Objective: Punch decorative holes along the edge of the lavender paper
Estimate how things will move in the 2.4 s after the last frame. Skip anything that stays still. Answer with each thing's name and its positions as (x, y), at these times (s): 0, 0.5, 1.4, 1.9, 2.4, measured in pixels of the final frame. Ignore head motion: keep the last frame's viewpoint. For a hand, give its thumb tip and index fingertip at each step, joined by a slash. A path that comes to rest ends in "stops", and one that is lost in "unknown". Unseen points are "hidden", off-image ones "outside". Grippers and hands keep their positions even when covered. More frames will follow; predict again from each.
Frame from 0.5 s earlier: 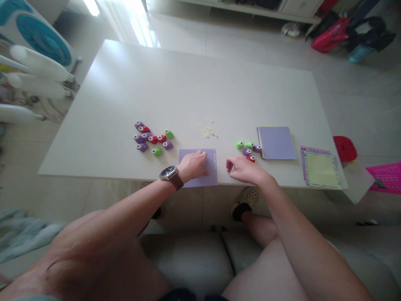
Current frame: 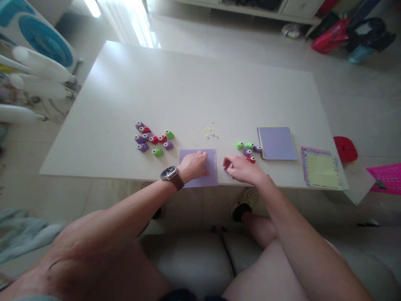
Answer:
purple craft punch: (227, 164) (229, 164) (233, 164) (219, 159) (183, 155)
left hand: (208, 173)/(204, 162) (209, 173)/(204, 162) (215, 165)/(216, 159) (217, 164)/(223, 158) (184, 156)/(186, 158)
right hand: (231, 168)/(224, 169) (235, 161)/(230, 158) (235, 167)/(232, 164) (223, 164)/(221, 160) (208, 176)/(205, 175)

